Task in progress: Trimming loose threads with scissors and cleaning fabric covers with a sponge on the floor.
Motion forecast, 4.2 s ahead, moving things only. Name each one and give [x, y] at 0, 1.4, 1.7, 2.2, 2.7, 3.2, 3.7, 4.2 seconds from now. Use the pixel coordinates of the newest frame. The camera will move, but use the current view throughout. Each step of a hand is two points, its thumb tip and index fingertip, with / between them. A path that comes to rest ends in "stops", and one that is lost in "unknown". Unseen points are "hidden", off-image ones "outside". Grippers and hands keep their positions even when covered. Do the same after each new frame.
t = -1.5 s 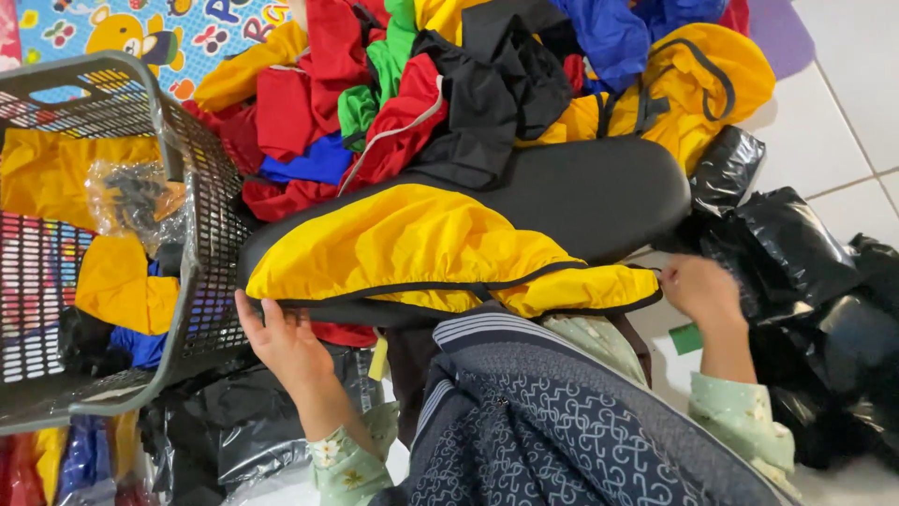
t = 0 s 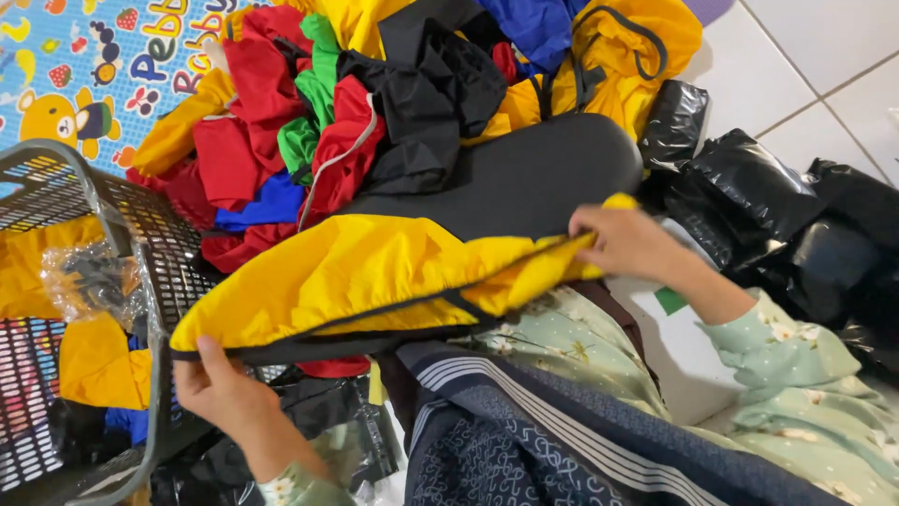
yellow fabric seat cover with black trim: [386, 281] [432, 207] [431, 237] [403, 202] [409, 210] [427, 232] [431, 239] [427, 246]
left hand: [205, 342]/[197, 326] [167, 346]/[192, 316] [236, 346]/[237, 345] [196, 331]/[194, 331] [200, 319]/[203, 321] [228, 337]/[243, 338] [253, 351]/[268, 348] [281, 372]/[295, 366]
right hand: [585, 258]/[579, 237] [705, 64]/[713, 30] [660, 182]/[646, 166] [619, 102]/[606, 97] [632, 125]/[618, 119] [658, 167]/[651, 137] [652, 202]/[649, 180] [677, 219]/[674, 205]

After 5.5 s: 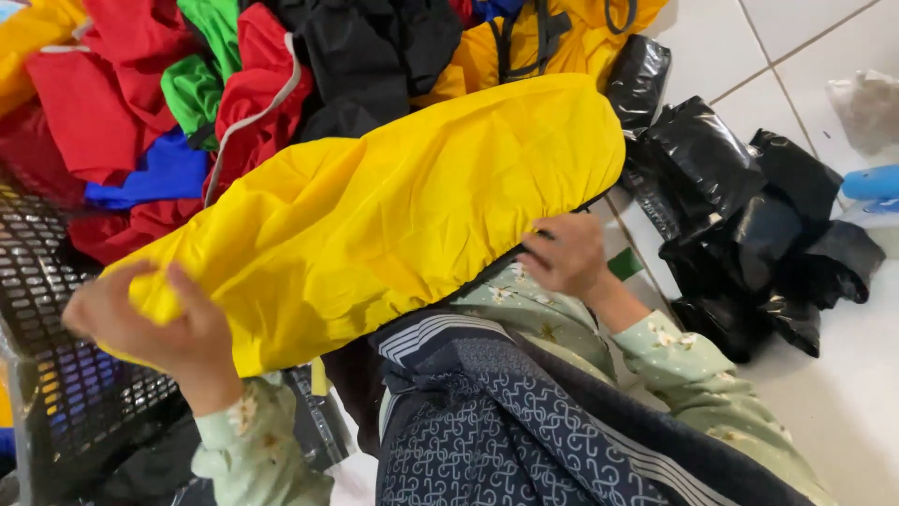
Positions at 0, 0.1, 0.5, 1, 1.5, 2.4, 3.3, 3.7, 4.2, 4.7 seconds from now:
yellow fabric seat cover with black trim: [386, 225] [385, 230] [380, 246] [407, 265] [373, 253] [405, 265] [406, 264] [406, 264] [406, 264] [383, 282]
small pale yellow sponge: hidden hidden hidden hidden hidden hidden [599, 276] [622, 227] [621, 193] [622, 150]
left hand: [173, 266]/[150, 268] [257, 230]/[206, 197] [308, 175]/[278, 184] [288, 215]/[267, 211] [280, 194]/[254, 201] [298, 218]/[276, 197] [531, 307]/[544, 243] [519, 266]/[527, 255] [484, 227]/[480, 192] [477, 225]/[484, 210]
right hand: [517, 250]/[527, 242] [504, 255]/[503, 249] [514, 271]/[520, 269] [514, 290]/[540, 304] [556, 245]/[551, 227] [588, 255]/[568, 263] [577, 264]/[585, 259] [619, 226]/[620, 217] [611, 184]/[621, 171] [613, 150]/[622, 119]

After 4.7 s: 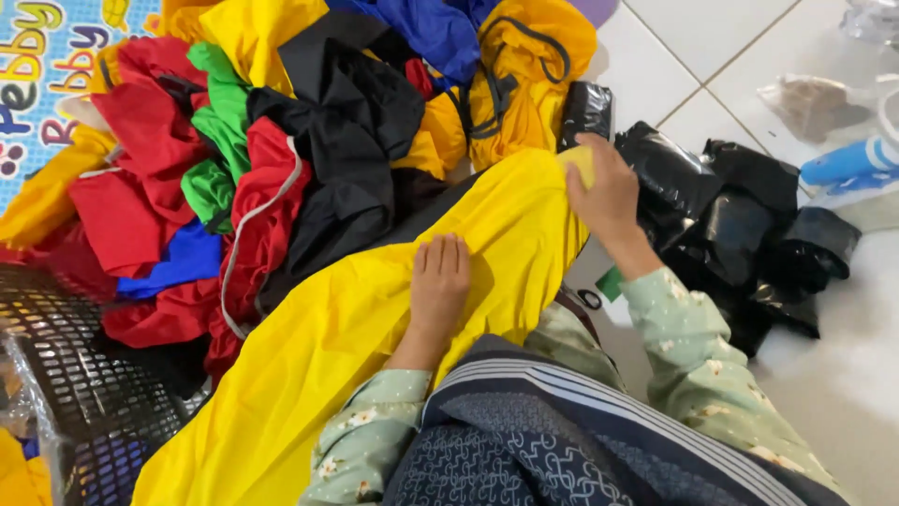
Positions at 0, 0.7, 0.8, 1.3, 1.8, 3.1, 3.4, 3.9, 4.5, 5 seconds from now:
yellow fabric seat cover with black trim: [379, 316] [375, 320] [371, 312] [368, 304] [367, 309] [364, 331] [361, 335] [361, 335] [355, 331] [353, 333]
small pale yellow sponge: [577, 166] [458, 246] [471, 193] [462, 196] [450, 197] [499, 158] [424, 205] [431, 241] hidden hidden
left hand: [460, 252]/[465, 238] [492, 277]/[495, 269] [492, 274]/[498, 264] [496, 265]/[497, 258] [477, 255]/[465, 235] [451, 267]/[447, 247] [403, 240]/[361, 197] [447, 262]/[424, 228] [263, 341]/[271, 336] [420, 328]/[421, 322]
right hand: [571, 168]/[574, 140] [447, 254]/[441, 233] [460, 204]/[461, 177] [449, 203]/[450, 185] [439, 204]/[444, 179] [489, 159]/[498, 133] [423, 213]/[436, 191] [414, 248]/[415, 237] [398, 245]/[411, 245] [398, 244]/[411, 245]

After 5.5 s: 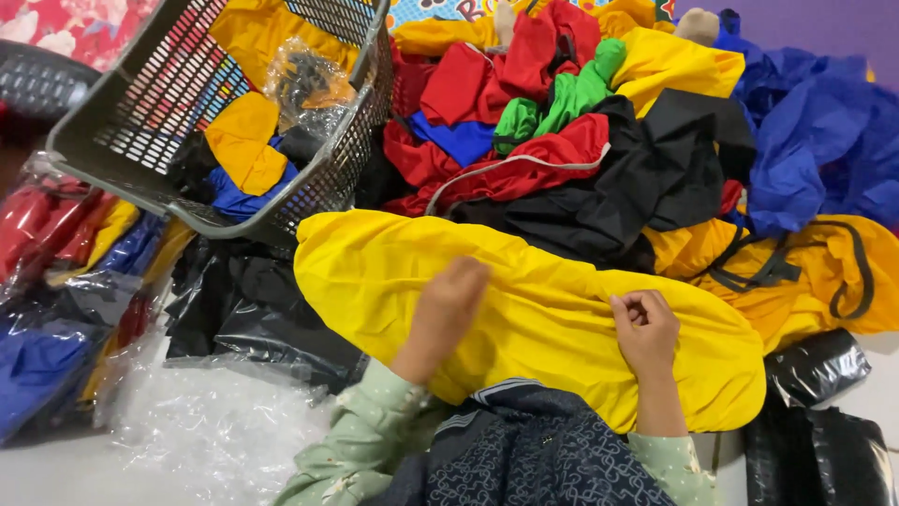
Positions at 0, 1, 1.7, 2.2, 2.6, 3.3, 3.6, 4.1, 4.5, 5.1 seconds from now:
yellow fabric seat cover with black trim: [527, 316] [535, 313] [533, 312] [527, 312] [532, 316] [541, 312] [552, 317] [560, 314] [567, 313] [543, 300]
small pale yellow sponge: hidden [376, 289] [377, 274] [380, 272] [383, 271] [497, 322] [669, 332] [575, 324] [514, 305] [599, 321]
left hand: [487, 279]/[493, 277] [367, 275]/[374, 261] [364, 258]/[369, 243] [498, 364]/[501, 360] [380, 258]/[379, 241] [480, 310]/[496, 290] [438, 276]/[427, 258] [445, 241]/[445, 236] [457, 224]/[451, 225] [444, 223]/[438, 225]
right hand: [612, 298]/[621, 307] [622, 296]/[630, 309] [620, 297]/[625, 310] [618, 299]/[623, 307] [618, 301]/[625, 309] [494, 333]/[498, 295] [667, 334]/[669, 318] [561, 331]/[565, 311] [525, 313]/[516, 293] [585, 323]/[608, 306]

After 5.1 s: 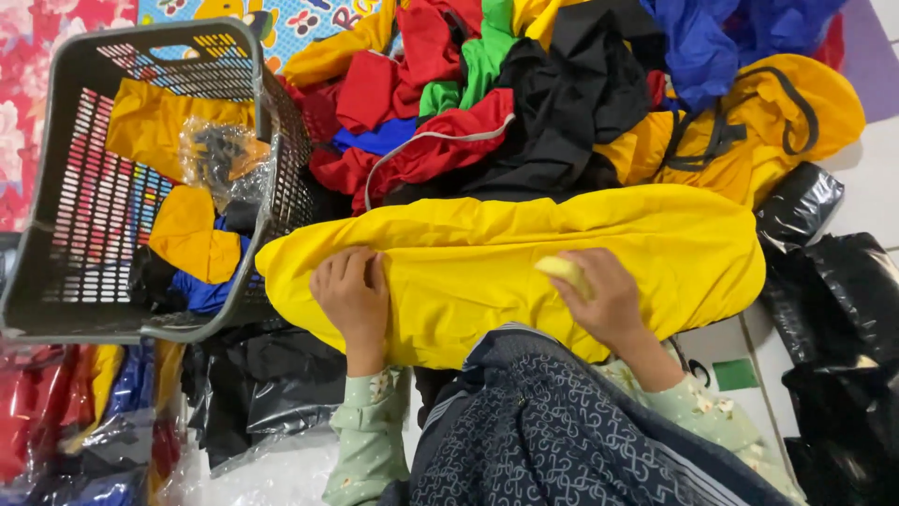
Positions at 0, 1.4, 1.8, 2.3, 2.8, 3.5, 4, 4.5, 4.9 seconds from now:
yellow fabric seat cover with black trim: [506, 274] [517, 254] stops
small pale yellow sponge: [560, 271] [537, 299] [363, 244] [526, 272] [379, 263] [377, 246] [406, 253] [545, 312] [361, 246]
left hand: [381, 249]/[376, 253] [539, 303]/[538, 273] [345, 246]/[346, 247] [530, 281]/[513, 259] [382, 276]/[362, 263] [390, 252]/[371, 253] [415, 259]/[393, 254] [541, 319]/[530, 305] [372, 248]/[351, 253]
right hand: [549, 279]/[562, 254] [539, 309]/[531, 288] [606, 268]/[622, 237] [621, 257]/[631, 236] [626, 252]/[635, 236] [629, 255]/[640, 238] [623, 255]/[634, 240] stops

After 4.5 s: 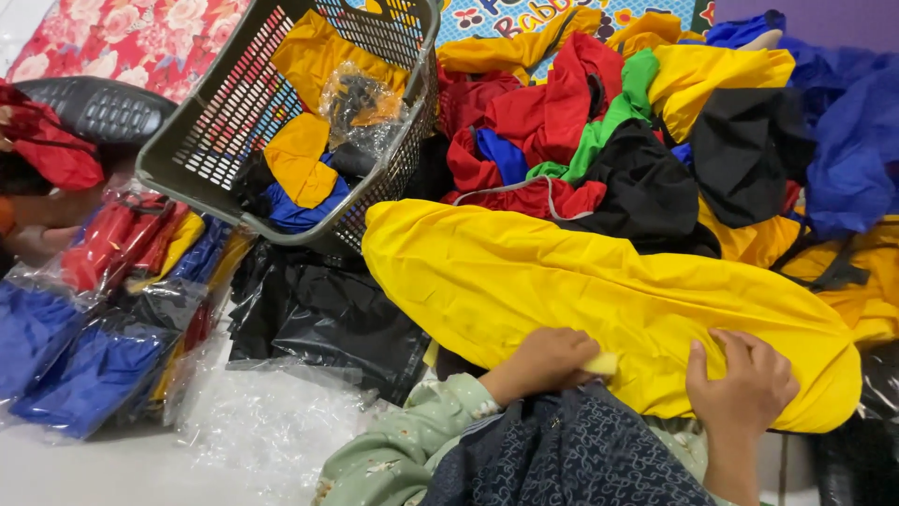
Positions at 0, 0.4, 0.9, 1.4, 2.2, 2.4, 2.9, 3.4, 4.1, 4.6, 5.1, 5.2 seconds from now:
yellow fabric seat cover with black trim: [604, 309] [604, 309] [604, 309] [604, 309] [604, 309] [604, 309] [604, 309] [604, 309] [604, 309] [579, 290] [564, 279] [578, 280]
small pale yellow sponge: [600, 364] [452, 231] [598, 323] [485, 280] [556, 308] [562, 311] [725, 320] [871, 339] [785, 321] [627, 316] [625, 304] [625, 303]
left hand: [592, 369]/[587, 351] [462, 237]/[442, 233] [593, 327]/[580, 317] [501, 288]/[474, 287] [535, 311]/[551, 307] [553, 307]/[558, 305] [575, 304]/[567, 271] [575, 303]/[568, 278] [488, 265]/[477, 243] unknown
right hand: [699, 345]/[718, 335] [698, 341]/[712, 331] [698, 337]/[711, 324] [688, 335]/[703, 330] [549, 320]/[563, 280] [548, 318]/[558, 301] [719, 332]/[754, 330] [856, 342]/[895, 355] [767, 324]/[801, 325] [617, 322]/[643, 314] [613, 308]/[637, 302] [615, 307]/[638, 297]

